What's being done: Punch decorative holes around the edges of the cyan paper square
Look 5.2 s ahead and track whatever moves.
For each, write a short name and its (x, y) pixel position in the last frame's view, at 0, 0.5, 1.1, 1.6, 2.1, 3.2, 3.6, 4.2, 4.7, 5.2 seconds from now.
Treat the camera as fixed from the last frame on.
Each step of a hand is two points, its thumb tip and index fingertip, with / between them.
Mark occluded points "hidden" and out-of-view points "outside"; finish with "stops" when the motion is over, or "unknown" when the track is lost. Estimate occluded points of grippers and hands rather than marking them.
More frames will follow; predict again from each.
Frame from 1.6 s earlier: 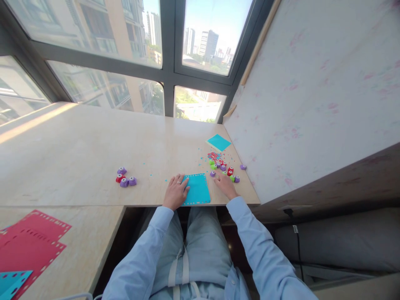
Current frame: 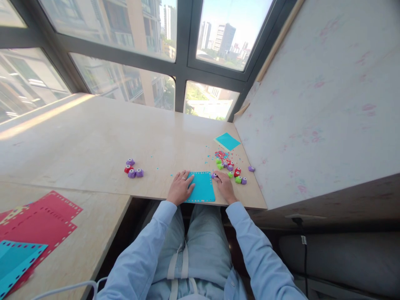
right hand: (216, 177)/(212, 172) (216, 176)/(212, 172) (216, 178)/(213, 173) (214, 177)/(211, 172) (215, 176)/(211, 172) (214, 182)/(211, 176) stops

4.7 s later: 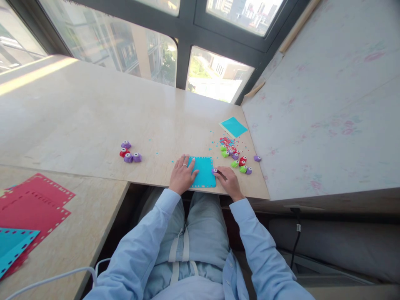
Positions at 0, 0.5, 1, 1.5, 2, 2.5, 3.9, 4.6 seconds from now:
right hand: (215, 174)/(214, 169) (215, 173)/(213, 167) (214, 174)/(213, 168) (215, 173)/(213, 167) (215, 173)/(214, 168) (215, 173)/(213, 168) (225, 165)/(224, 164) (212, 171)/(222, 174)

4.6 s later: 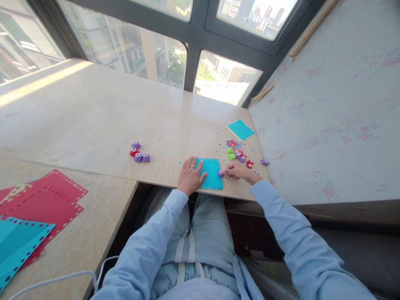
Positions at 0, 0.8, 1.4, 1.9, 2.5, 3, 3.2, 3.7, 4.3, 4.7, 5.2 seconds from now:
purple craft punch: (221, 173) (221, 174) (221, 174) (220, 173) (230, 169) (224, 175) (214, 173) (200, 174) (181, 167) (185, 172) (185, 168)
left hand: (206, 173)/(202, 161) (206, 173)/(202, 161) (206, 173)/(202, 161) (206, 173)/(202, 162) (206, 173)/(202, 161) (196, 167)/(198, 164) (202, 168)/(201, 166) (200, 176)/(198, 168) (181, 170)/(181, 163) (185, 174)/(186, 169) (186, 170)/(185, 164)
right hand: (220, 173)/(229, 176) (217, 175)/(228, 177) (217, 174)/(227, 177) (220, 171)/(230, 176) (229, 171)/(227, 168) (226, 178)/(224, 171) (217, 177)/(215, 171) (208, 179)/(205, 170) (225, 175)/(221, 171) (219, 169)/(221, 160) (215, 166)/(217, 159)

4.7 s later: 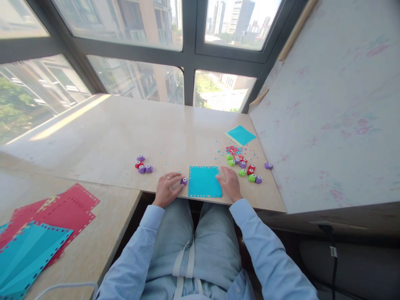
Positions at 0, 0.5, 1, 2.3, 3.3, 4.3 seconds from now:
right hand: (218, 175)/(220, 167) (213, 173)/(216, 166) (216, 171)/(216, 167) (212, 166)/(212, 167) stops

